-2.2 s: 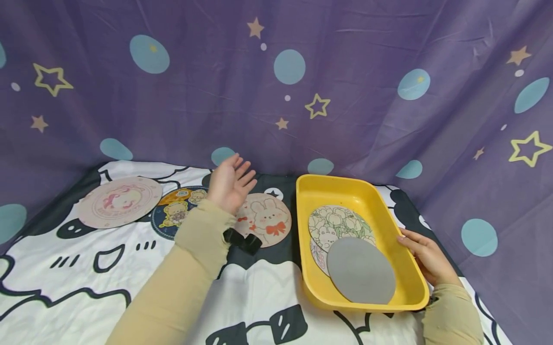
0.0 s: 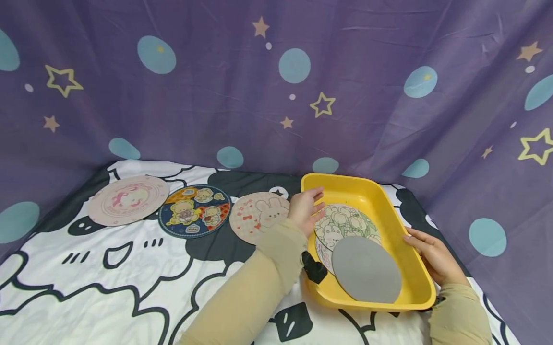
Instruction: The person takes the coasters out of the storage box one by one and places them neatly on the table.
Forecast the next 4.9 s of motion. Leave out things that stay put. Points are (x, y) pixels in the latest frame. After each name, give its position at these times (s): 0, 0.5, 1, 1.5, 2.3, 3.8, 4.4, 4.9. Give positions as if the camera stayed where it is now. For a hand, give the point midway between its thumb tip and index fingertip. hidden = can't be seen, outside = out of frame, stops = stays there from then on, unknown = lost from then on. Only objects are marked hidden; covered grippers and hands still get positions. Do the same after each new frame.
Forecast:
plain gray round coaster: (366, 270) (366, 270) (366, 270) (366, 270) (366, 270) (371, 268) (375, 257) (386, 249)
left hand: (315, 188) (318, 195) (321, 201) (328, 210) (330, 219) (347, 245) (352, 236) (362, 227)

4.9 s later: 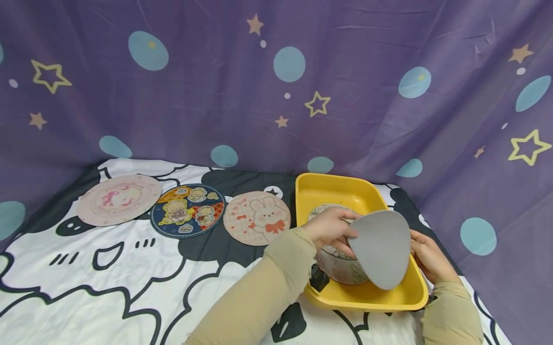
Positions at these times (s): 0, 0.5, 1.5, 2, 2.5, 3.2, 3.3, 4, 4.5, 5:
plain gray round coaster: (379, 248) (377, 236) (336, 224) (306, 224) (273, 217) (254, 238) (254, 242) (258, 265) (257, 277) (256, 280)
left hand: (357, 227) (352, 217) (305, 204) (275, 206) (242, 202) (224, 225) (223, 230) (231, 253) (232, 265) (227, 274)

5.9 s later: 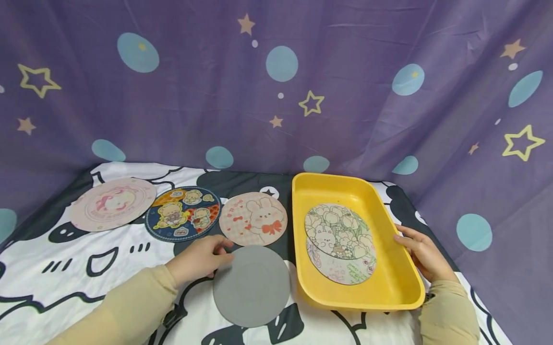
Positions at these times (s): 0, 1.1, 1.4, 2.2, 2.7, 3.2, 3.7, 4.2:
left hand: (228, 252) (265, 202) (275, 195) (287, 179) (290, 177) (295, 183) (301, 190) (316, 196)

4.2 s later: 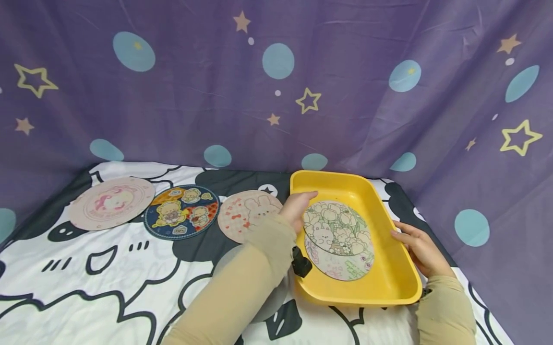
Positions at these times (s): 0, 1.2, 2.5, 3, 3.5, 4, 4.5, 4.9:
green tulip and bunny round coaster: (336, 228) (336, 228) (340, 228) (342, 228) (344, 229) (343, 230) (341, 224) (345, 211)
left hand: (314, 194) (315, 204) (309, 208) (315, 214) (318, 219) (322, 224) (320, 217) (319, 208)

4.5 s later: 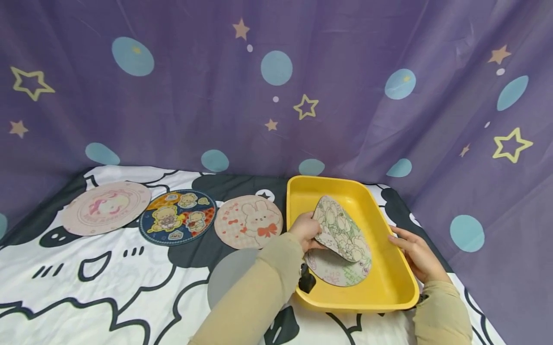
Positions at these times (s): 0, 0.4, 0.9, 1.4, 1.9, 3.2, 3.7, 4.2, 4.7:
green tulip and bunny round coaster: (338, 229) (342, 216) (349, 207) (345, 199) (334, 199) (280, 204) (261, 210) (242, 216) (228, 219)
left hand: (317, 221) (316, 213) (321, 203) (315, 196) (301, 196) (248, 202) (230, 209) (209, 215) (195, 219)

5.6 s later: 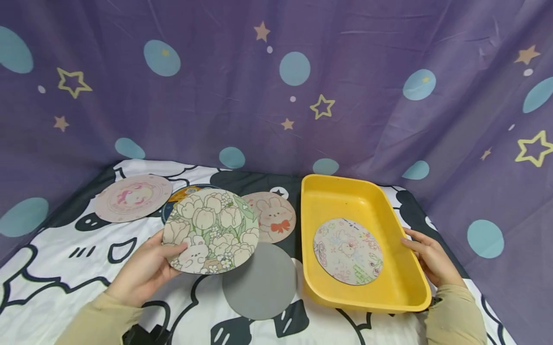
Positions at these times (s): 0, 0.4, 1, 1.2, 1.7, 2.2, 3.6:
green tulip and bunny round coaster: (211, 231) (202, 236) (187, 243) (183, 245) (178, 254) (176, 261) (175, 274)
left hand: (181, 231) (174, 235) (160, 243) (156, 246) (150, 250) (150, 255) (139, 250)

